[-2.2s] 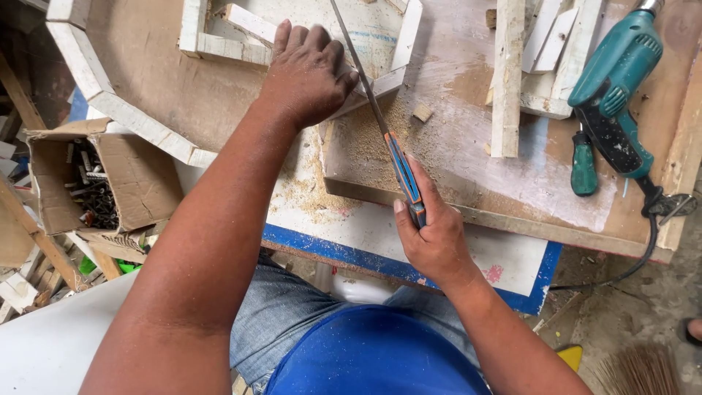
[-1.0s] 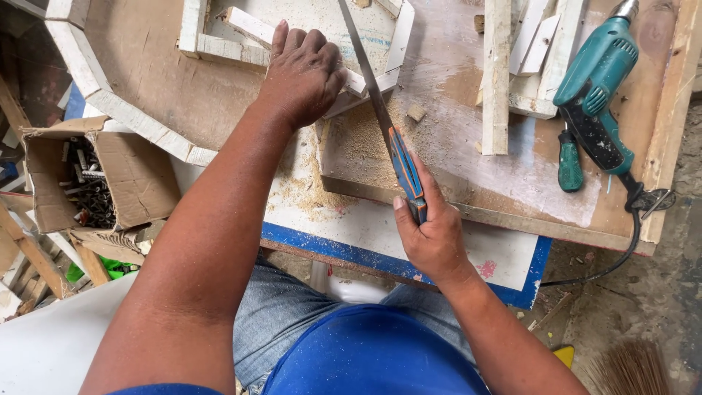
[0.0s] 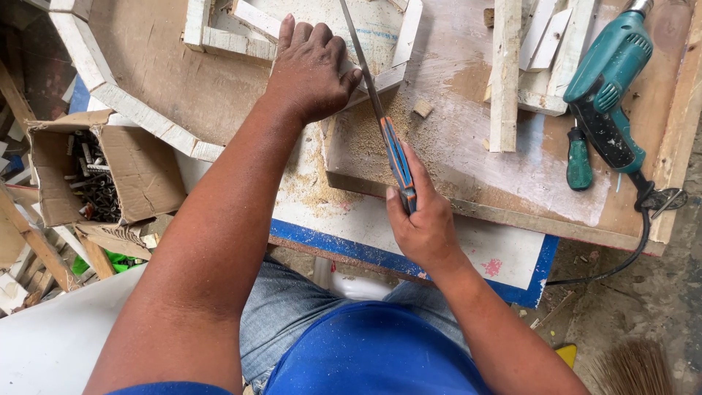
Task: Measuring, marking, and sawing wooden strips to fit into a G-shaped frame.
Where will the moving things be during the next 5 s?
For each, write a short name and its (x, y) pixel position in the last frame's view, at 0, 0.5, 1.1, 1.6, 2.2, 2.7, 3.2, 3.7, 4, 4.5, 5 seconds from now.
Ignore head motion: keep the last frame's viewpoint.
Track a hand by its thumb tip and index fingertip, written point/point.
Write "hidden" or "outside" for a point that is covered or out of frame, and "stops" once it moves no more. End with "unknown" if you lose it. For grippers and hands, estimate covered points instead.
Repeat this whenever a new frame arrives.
hand saw with blue and orange handle: (382, 118) (376, 105) (371, 93) (387, 153) (386, 155) (380, 131) (377, 118) (374, 92) (386, 151) (388, 166) (371, 98)
left hand: (359, 66)/(334, 51) (357, 66)/(334, 49) (357, 67)/(332, 51) (360, 63)/(332, 52) (357, 63)/(331, 51) (358, 64)/(331, 53) (357, 62)/(331, 53) (354, 54)/(331, 50) stops
right hand: (391, 193)/(408, 145) (384, 182)/(401, 133) (377, 168)/(391, 121) (393, 227)/(409, 183) (390, 230)/(408, 185) (383, 200)/(400, 156) (379, 188)/(398, 141) (374, 161)/(391, 116) (387, 224)/(404, 179) (391, 245)/(406, 200) (376, 174)/(389, 126)

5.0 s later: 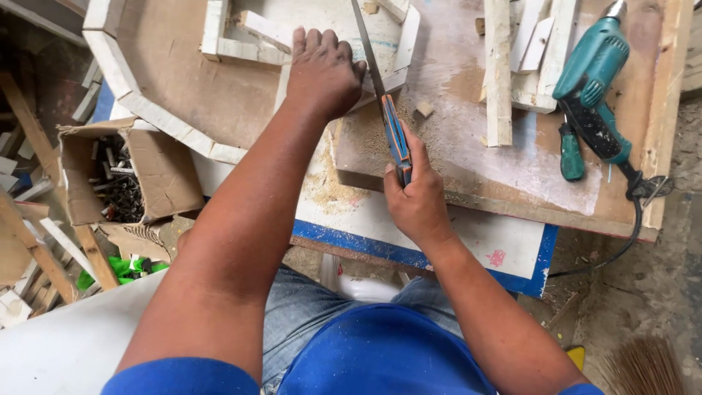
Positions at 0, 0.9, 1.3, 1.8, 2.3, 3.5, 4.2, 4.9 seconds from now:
hand saw with blue and orange handle: (385, 97) (392, 119) (381, 84) (396, 136) (406, 164) (410, 167) (415, 177) (406, 156)
right hand: (391, 169)/(403, 122) (400, 189)/(412, 144) (391, 153)/(400, 107) (408, 214)/(416, 171) (422, 252)/(434, 208) (426, 254)/(436, 206) (433, 265)/(444, 220) (421, 237)/(429, 188)

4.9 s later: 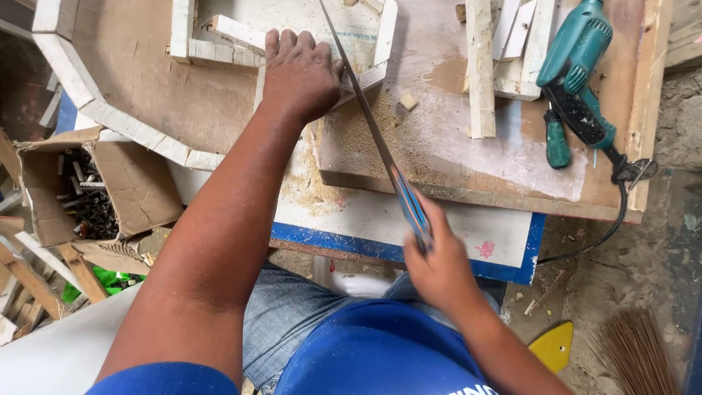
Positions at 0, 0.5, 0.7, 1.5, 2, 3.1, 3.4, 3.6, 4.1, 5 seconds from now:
hand saw with blue and orange handle: (387, 156) (396, 179) (369, 118) (357, 71) (360, 92) (407, 199) (364, 96) (397, 186) (388, 152) (414, 213)
right hand: (406, 236)/(412, 188) (418, 268)/(427, 225) (383, 189)/(390, 143) (370, 139)/(378, 90) (375, 159)/(384, 123) (434, 290)/(442, 249) (378, 165)/(384, 121) (420, 268)/(425, 227) (404, 227)/(407, 181) (443, 308)/(449, 265)

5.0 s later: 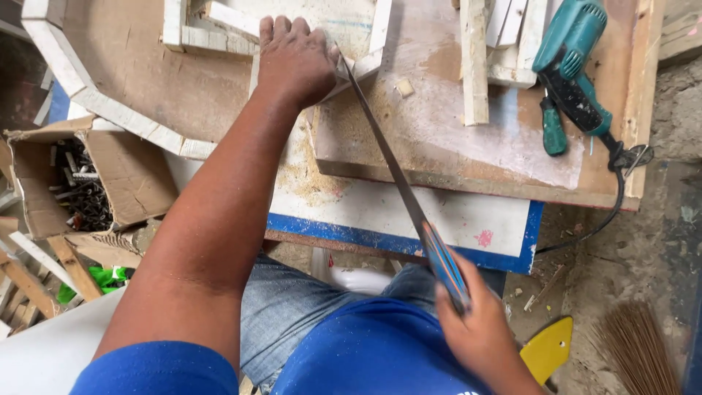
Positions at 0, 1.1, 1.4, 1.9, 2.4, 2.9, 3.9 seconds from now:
hand saw with blue and orange handle: (409, 200) (416, 213) (373, 111) (391, 166) (420, 216) (403, 190) (377, 122)
right hand: (439, 293)/(444, 251) (444, 313)/(451, 263) (392, 180)/(395, 140) (414, 249)/(418, 206) (450, 316)/(455, 274) (432, 281)/(433, 246) (396, 192)/(397, 148)

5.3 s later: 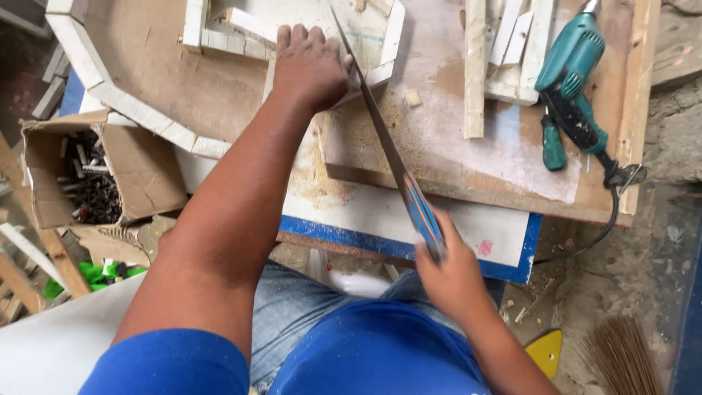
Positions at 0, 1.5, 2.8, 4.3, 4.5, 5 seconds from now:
hand saw with blue and orange handle: (396, 160) (422, 194) (405, 166) (461, 116) (456, 118) (444, 127)
white wooden strip: (296, 49) (302, 41) (297, 42) (307, 154) (296, 164) (308, 174)
left hand: (349, 52)/(327, 59) (354, 47)/(334, 56) (349, 45)/(330, 56) (338, 81)/(320, 85) (301, 111)/(297, 100) (313, 122)/(307, 97)
right hand: (418, 244)/(419, 205) (446, 279)/(452, 242) (427, 242)/(432, 204) (454, 197)/(475, 154) (446, 203)/(463, 165) (400, 224)/(401, 201)

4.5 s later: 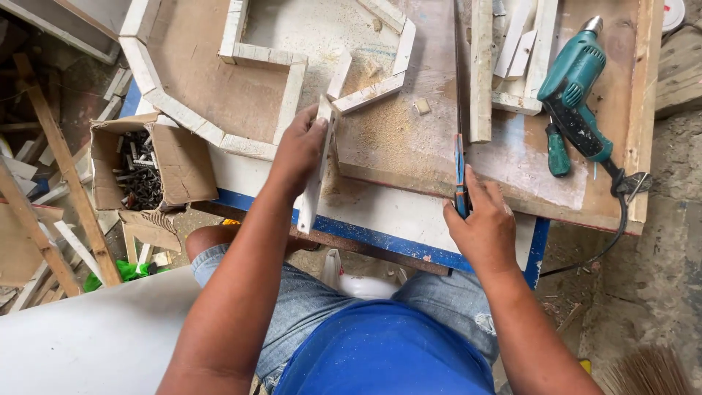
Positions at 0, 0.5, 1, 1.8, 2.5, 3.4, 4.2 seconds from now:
white wooden strip: (316, 165) (326, 175) (329, 174) (333, 171) (328, 172) (328, 172) (330, 167)
left hand: (323, 117)/(320, 111) (333, 129)/(330, 110) (334, 128)/(331, 115) (335, 126)/(334, 115) (334, 126)/(330, 112) stops
right hand: (450, 205)/(466, 168) (405, 218)/(406, 196) (392, 251)/(389, 235) (331, 228)/(342, 186) (324, 233)/(337, 189) (322, 231)/(335, 187) (326, 226)/(337, 188)

